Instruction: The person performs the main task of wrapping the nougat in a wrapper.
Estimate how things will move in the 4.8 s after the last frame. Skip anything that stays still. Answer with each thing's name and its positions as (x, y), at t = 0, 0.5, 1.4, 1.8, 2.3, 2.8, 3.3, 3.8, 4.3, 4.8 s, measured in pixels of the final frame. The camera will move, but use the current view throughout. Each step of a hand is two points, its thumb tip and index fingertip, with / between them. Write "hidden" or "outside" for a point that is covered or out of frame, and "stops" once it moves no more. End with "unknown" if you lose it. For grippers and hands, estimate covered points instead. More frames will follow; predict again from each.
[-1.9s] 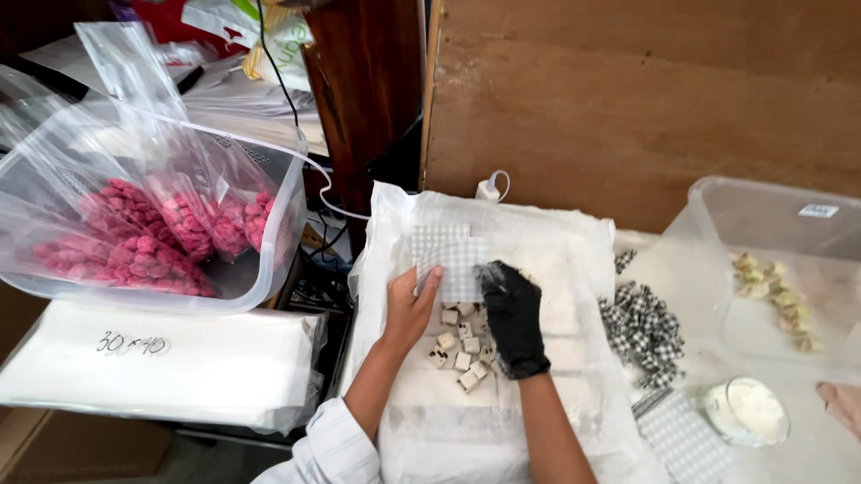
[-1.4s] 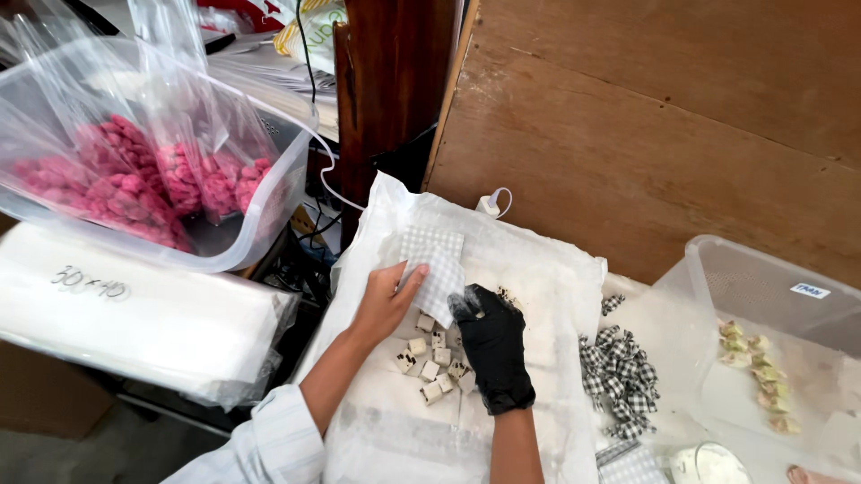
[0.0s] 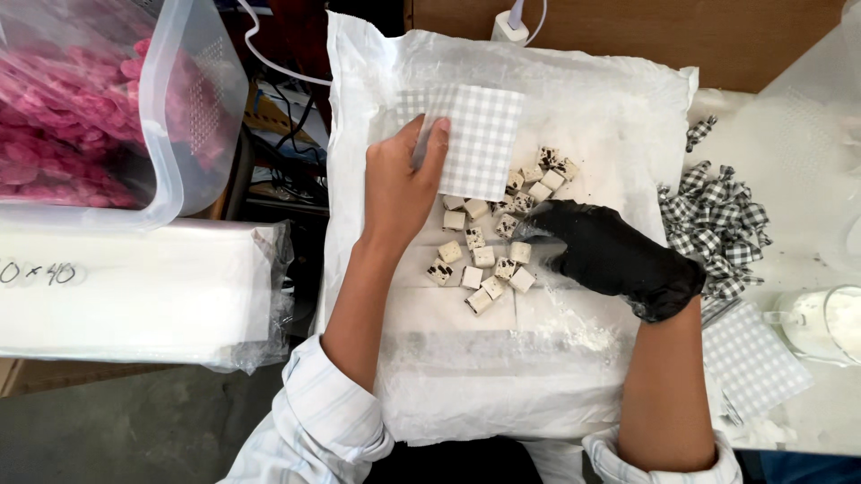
speckled white nougat cube: (521, 251) (521, 251) (531, 259) (552, 229) (529, 243) (529, 243) (529, 243) (529, 243) (543, 251) (521, 241)
left hand: (440, 123)/(446, 143) (442, 134)/(440, 145) (432, 133)/(439, 151) (436, 129)/(412, 169) (439, 128)/(419, 168) (435, 135)/(439, 132) (442, 130)/(422, 170) (442, 132)/(432, 154) (443, 133)/(437, 142) (448, 133)/(426, 173)
right hand: (539, 265)/(530, 219) (537, 281)/(529, 224) (529, 274)/(526, 245) (563, 232)/(548, 209) (587, 276)/(585, 252) (577, 246)/(551, 239) (607, 200)/(605, 169) (561, 205)/(553, 189) (575, 230)/(567, 213) (566, 250)/(546, 224)

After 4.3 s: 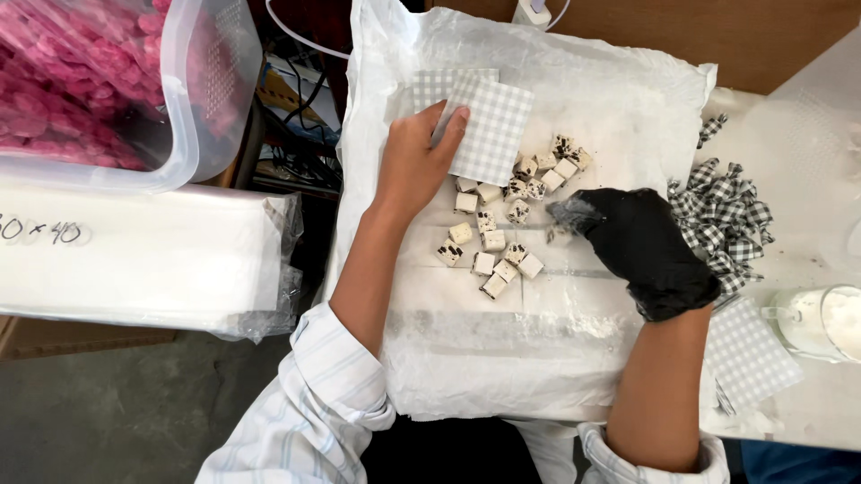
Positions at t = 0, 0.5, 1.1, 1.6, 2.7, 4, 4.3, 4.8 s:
speckled white nougat cube: (558, 231) (542, 216) (541, 220) (568, 218) (566, 238) (567, 218) (597, 221) (570, 224)
left hand: (461, 111)/(452, 121) (466, 111)/(441, 150) (466, 117)/(459, 112) (472, 115)/(448, 139) (471, 118)/(440, 153) (473, 122)/(460, 139) (473, 121)/(452, 152) (475, 123)/(456, 152)
right hand: (582, 219)/(576, 202) (574, 238)/(556, 211) (541, 228)/(544, 199) (565, 244)/(560, 210) (578, 258)/(568, 235) (574, 232)/(579, 194) (634, 205)/(612, 185) (600, 225)/(608, 223)

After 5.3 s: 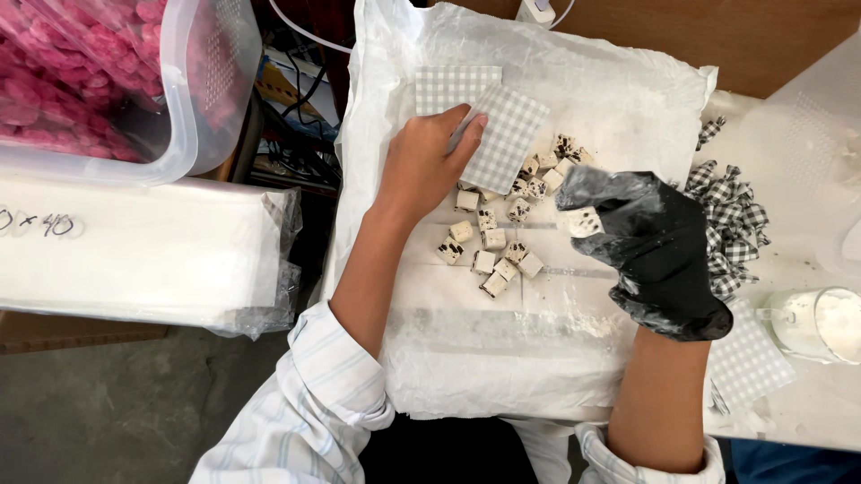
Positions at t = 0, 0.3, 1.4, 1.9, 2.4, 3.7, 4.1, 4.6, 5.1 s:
black-and-white checkered wrapper: (503, 140) (544, 140) (553, 169) (552, 164) (553, 161) (565, 161) (568, 159) (574, 156) (579, 167)
speckled white nougat cube: (581, 222) (578, 177) (559, 168) (556, 175) (559, 169) (566, 165) (573, 163) (578, 165) (586, 172)
left hand: (482, 120)/(458, 149) (509, 131)/(506, 170) (523, 168)/(527, 196) (517, 160)/(528, 185) (524, 138)/(522, 152) (535, 150)/(550, 161) (527, 153)/(527, 184) (543, 153)/(498, 184) (528, 169)/(550, 175)
right hand: (595, 225)/(587, 180) (572, 199)/(584, 166) (560, 175)/(591, 147) (532, 186)/(580, 145) (555, 174)/(591, 127) (584, 167)/(605, 138) (576, 169)/(604, 133) (562, 164)/(608, 149) (549, 173)/(611, 147)

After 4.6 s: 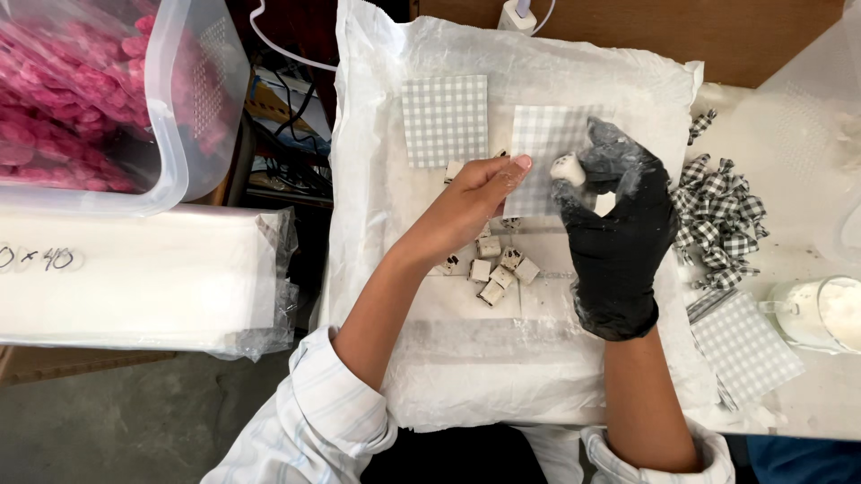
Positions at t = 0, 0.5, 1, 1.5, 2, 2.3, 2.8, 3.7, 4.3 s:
left hand: (529, 160)/(488, 193) (517, 176)/(541, 179) (498, 140)/(536, 170) (511, 135)/(478, 193) (493, 156)/(525, 176) (482, 155)/(515, 180) (523, 169)/(508, 187) (535, 190)/(543, 175) (532, 180)/(537, 159)
right hand: (551, 169)/(594, 152) (538, 179)/(597, 150) (551, 181)/(600, 144) (562, 176)/(595, 132) (574, 177)/(599, 133) (573, 176)/(598, 133) (574, 179)/(591, 136) (555, 184)/(589, 135) (545, 184)/(591, 135)

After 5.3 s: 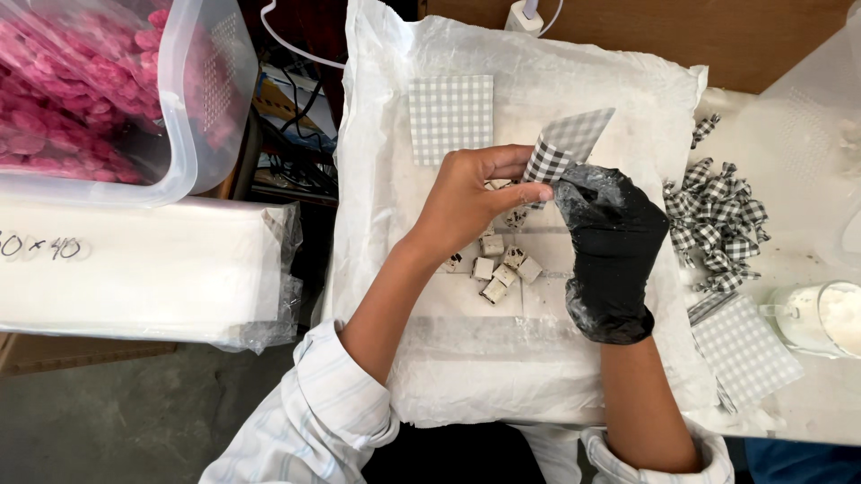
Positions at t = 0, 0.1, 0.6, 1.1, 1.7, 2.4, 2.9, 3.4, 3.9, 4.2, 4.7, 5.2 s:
black-and-white checkered wrapper: (561, 152) (561, 152) (566, 153) (560, 171) (568, 158) (562, 144) (553, 141) (566, 149) (570, 167) (569, 178) (554, 166) (540, 159)
left hand: (553, 193)/(552, 153) (553, 195)/(552, 154) (556, 192)/(559, 155) (538, 176)/(538, 161) (555, 200)/(552, 171) (536, 169)/(550, 159) (526, 163)/(536, 167) (527, 163)/(543, 162) (534, 180)/(546, 184) (540, 185)/(551, 189) (544, 187)/(556, 183) (537, 176)/(545, 167)
right hand: (556, 184)/(578, 170) (555, 186)/(578, 171) (562, 184)/(577, 167) (579, 178)/(574, 187) (567, 186)/(585, 178) (545, 185)/(574, 168) (536, 181)/(565, 162) (579, 179)/(603, 129) (570, 193)/(605, 134) (559, 201)/(600, 137) (519, 216)/(572, 148) (498, 221)/(555, 147)

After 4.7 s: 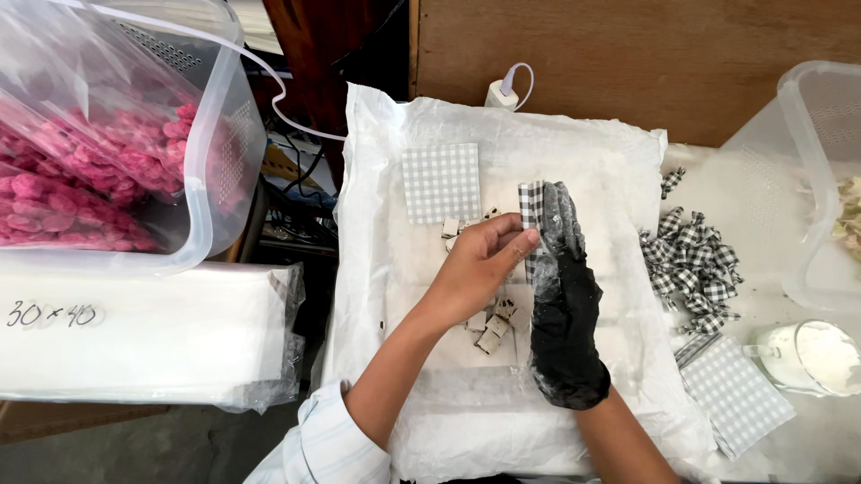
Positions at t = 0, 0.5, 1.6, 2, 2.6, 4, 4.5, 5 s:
black-and-white checkered wrapper: (534, 223) (521, 217) (499, 194) (491, 191) (523, 213) (518, 221) (511, 236) (515, 241)
left hand: (526, 242)/(538, 237) (520, 232)/(528, 223) (496, 204)/(501, 192) (487, 195)/(498, 181) (527, 220)/(531, 197) (516, 225)/(523, 216) (521, 249)/(524, 224) (524, 260)/(525, 231)
right hand: (504, 271)/(548, 208) (486, 275)/(533, 207) (505, 252)/(537, 222) (521, 254)/(536, 242) (545, 257)/(544, 247) (557, 234)/(597, 205) (529, 252)/(569, 226) (548, 253)/(587, 212)

